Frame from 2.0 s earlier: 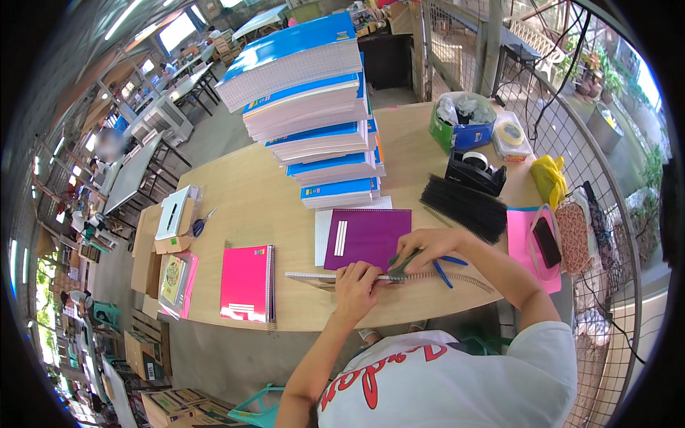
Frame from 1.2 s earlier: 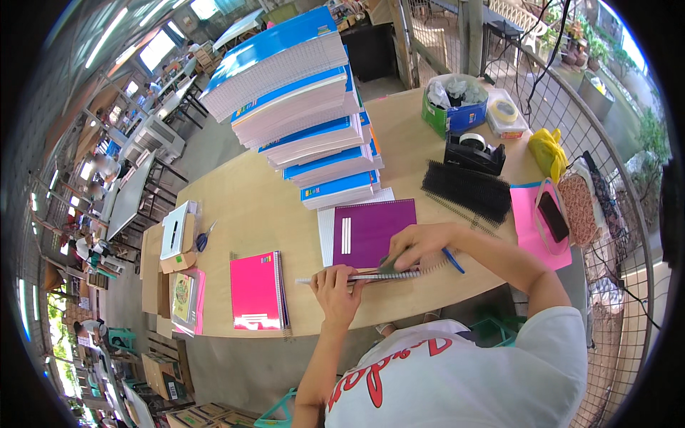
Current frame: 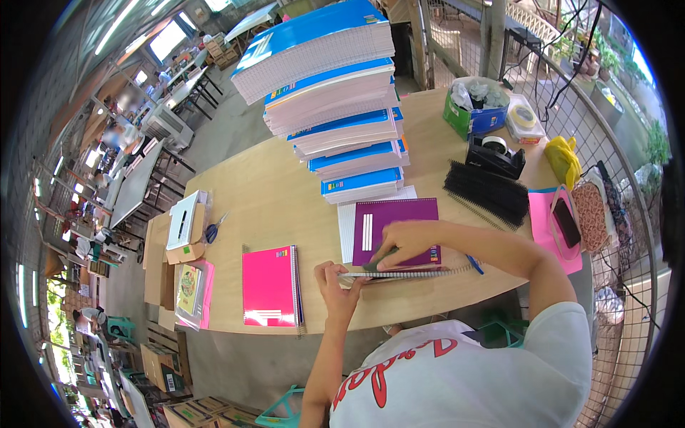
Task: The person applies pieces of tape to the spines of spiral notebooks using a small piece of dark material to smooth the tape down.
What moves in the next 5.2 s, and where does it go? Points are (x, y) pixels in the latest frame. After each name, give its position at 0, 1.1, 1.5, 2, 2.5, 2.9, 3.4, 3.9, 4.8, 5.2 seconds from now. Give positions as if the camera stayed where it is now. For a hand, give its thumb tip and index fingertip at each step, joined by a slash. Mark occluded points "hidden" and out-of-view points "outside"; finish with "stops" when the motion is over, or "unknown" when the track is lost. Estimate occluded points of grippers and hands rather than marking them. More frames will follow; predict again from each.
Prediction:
brown notebook: (387, 277) (378, 271) (378, 276) (382, 273) (382, 277) (378, 278) (379, 273) (302, 260) (274, 288) (269, 286)
small dark pad: (380, 258) (348, 266) (360, 246) (373, 247) stops
blue-handled pliers: (473, 263) (473, 263) (473, 263) (471, 251) (323, 231) (311, 248) (366, 223) (322, 216) (292, 245) (470, 227)
black spiral coil: (412, 274) (386, 267) (394, 269) (396, 265) (389, 270) (391, 272) (386, 265) (342, 280) (302, 292) (296, 282)
left hand: (368, 276)/(343, 271) (338, 279)/(319, 269) (342, 279)/(324, 267) (340, 276)/(333, 270) (342, 277)/(329, 264) (342, 275)/(324, 259) (340, 274)/(310, 265) (303, 285)/(297, 278) (254, 295)/(245, 287) (346, 241)/(329, 231)
right hand: (381, 252)/(380, 257) (345, 263)/(349, 264) (360, 254)/(355, 241) (472, 260)/(479, 241) (342, 265)/(327, 256) (333, 271)/(332, 270) (385, 234)/(379, 204) (318, 253)/(308, 215) (290, 259)/(300, 244) (467, 234)/(478, 220)

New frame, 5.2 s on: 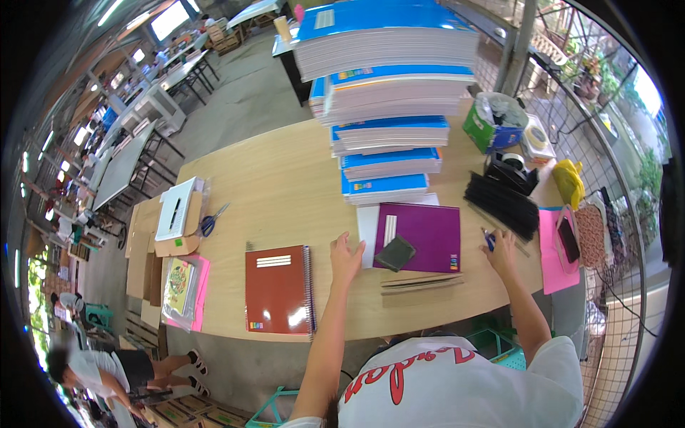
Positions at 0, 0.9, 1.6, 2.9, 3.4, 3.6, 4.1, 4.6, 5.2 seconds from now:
purple notebook: (420, 238) (403, 225) (411, 227) (418, 225) (423, 234) (430, 230) (362, 274) (419, 282) (417, 279)
small dark pad: (395, 254) (375, 253) (476, 236) stops
blue-handled pliers: (489, 240) (507, 254) stops
left hand: (365, 245)/(346, 233) (352, 243)/(337, 235) (433, 259)/(445, 249) (431, 246)/(443, 230) (372, 240)/(349, 218) (379, 242)/(375, 230) (331, 284)/(319, 269) (379, 299)/(373, 274) (448, 270)/(456, 256)
right hand: (483, 246)/(494, 233) (383, 267)/(374, 240) (471, 272)/(475, 255) (441, 250)/(443, 244) (442, 238)/(442, 224) (466, 238)/(466, 219) (409, 281)/(407, 264) (452, 282)/(455, 268) (488, 221)/(490, 219)

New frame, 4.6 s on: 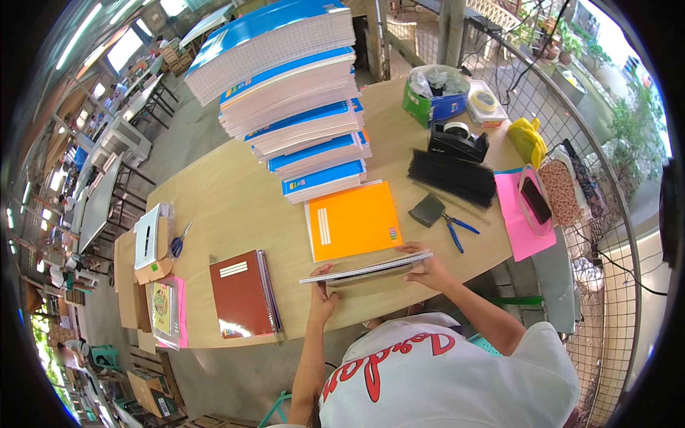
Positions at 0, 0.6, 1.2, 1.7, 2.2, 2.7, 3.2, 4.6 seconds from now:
purple notebook: (366, 269) (345, 268) (349, 274) (351, 276) (354, 282) (347, 272) stops
small dark pad: (427, 211) (427, 211) (427, 211) (427, 211) (427, 211) (427, 211) (421, 195) (395, 237)
black spiral coil: (455, 203) (459, 204) (464, 227) (456, 234) (462, 250) (444, 228) (442, 249) (425, 237)
left hand: (337, 290)/(325, 266) (388, 253)/(392, 238) (401, 267)/(402, 264) (400, 276)/(406, 272) (403, 288)/(410, 281) (402, 261)/(401, 257) (414, 259)/(410, 251) (379, 259)/(359, 249)
right hand: (402, 264)/(403, 249) (440, 194)/(442, 192) (433, 236)/(424, 225) (429, 267)/(422, 264) (428, 285)/(423, 278) (411, 262)/(409, 249) (427, 207)/(425, 185) (405, 234)/(392, 234)

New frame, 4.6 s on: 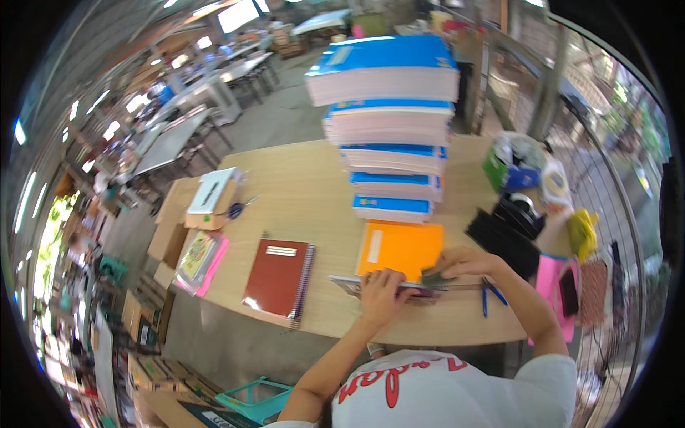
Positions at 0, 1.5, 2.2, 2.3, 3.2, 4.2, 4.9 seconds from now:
purple notebook: (380, 288) (393, 287) (395, 285) (395, 285) (405, 302) (399, 300) (408, 312)
small dark pad: (436, 278) (418, 272) (389, 266) (392, 264) (390, 287) (400, 288) (387, 278)
black spiral coil: (460, 287) (438, 289) (421, 283) (423, 286) (420, 311) (418, 310) (415, 316)
left hand: (415, 291)/(402, 276) (396, 289)/(371, 279) (393, 288)/(363, 260) (389, 282)/(359, 260) (371, 291)/(368, 280) (377, 285)/(368, 275) (366, 281)/(357, 266)
right hand: (445, 278)/(434, 274) (417, 282)/(415, 275) (397, 255)/(388, 267) (393, 273)/(399, 263) (396, 280)/(390, 289) (411, 283)/(406, 283) (394, 283)/(384, 274)

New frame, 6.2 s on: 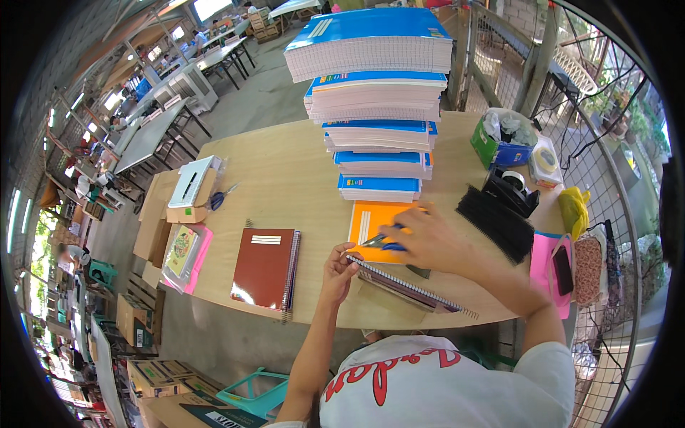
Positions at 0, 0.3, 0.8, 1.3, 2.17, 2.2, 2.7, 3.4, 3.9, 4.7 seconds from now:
purple notebook: (405, 287) (404, 288) (410, 286) (474, 242) (483, 278) (487, 281) stops
orange notebook: (377, 227) (377, 227) (377, 227) (377, 227) (386, 229) (386, 229) (383, 242) (382, 291) (390, 265) (423, 260)
blue-handled pliers: (385, 241) (358, 220) (381, 238) (523, 239) (520, 276) (520, 276) (507, 276) stops
black spiral coil: (412, 287) (411, 286) (418, 279) (444, 208) hidden hidden hidden hidden hidden hidden
left hand: (359, 265)/(353, 246) (360, 263)/(348, 240) (363, 259)/(345, 236) (326, 244)/(321, 237) (344, 241)/(335, 235) (341, 242)/(332, 236) (301, 248)/(294, 234) (348, 277)/(347, 271) (336, 262)/(334, 247) (413, 271)/(419, 260)
right hand: (396, 254)/(386, 231) (366, 249)/(361, 248) (387, 252)/(383, 226) (510, 248)/(517, 222) (480, 272)/(499, 251) (474, 269)/(493, 248) (400, 266)/(404, 234) (417, 306)/(411, 287) (403, 289)/(410, 270) (470, 231)/(474, 227)

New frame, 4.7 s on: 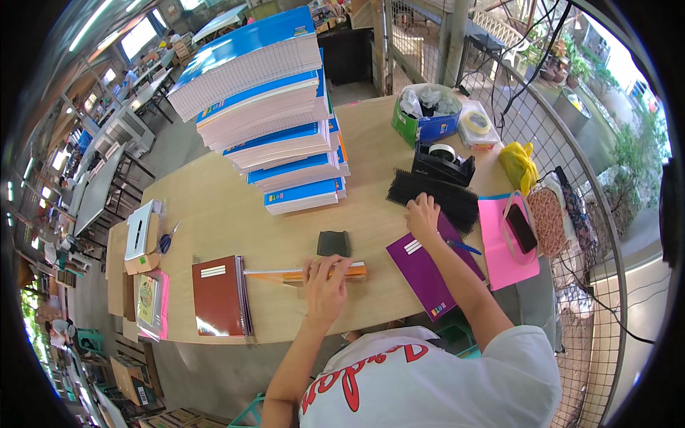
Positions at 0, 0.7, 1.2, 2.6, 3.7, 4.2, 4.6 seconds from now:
small dark pad: (334, 244) (334, 244) (334, 244) (334, 244) (348, 248) (366, 277) (356, 272)
black spiral coil: (421, 208) (414, 208) (402, 285) (389, 291) (381, 292) (380, 296) (374, 293)
left hand: (347, 272)/(349, 260) (362, 268)/(352, 264) (352, 290)/(353, 287) (356, 284)/(351, 277) (339, 292)/(327, 284) (338, 291)/(326, 283) (339, 291)/(323, 279)
right hand: (408, 215)/(410, 209) (406, 199)/(397, 195) (374, 284)/(367, 281) (365, 291)/(363, 280) (360, 252)/(345, 249) (380, 289)/(359, 282) (364, 284)/(352, 272)

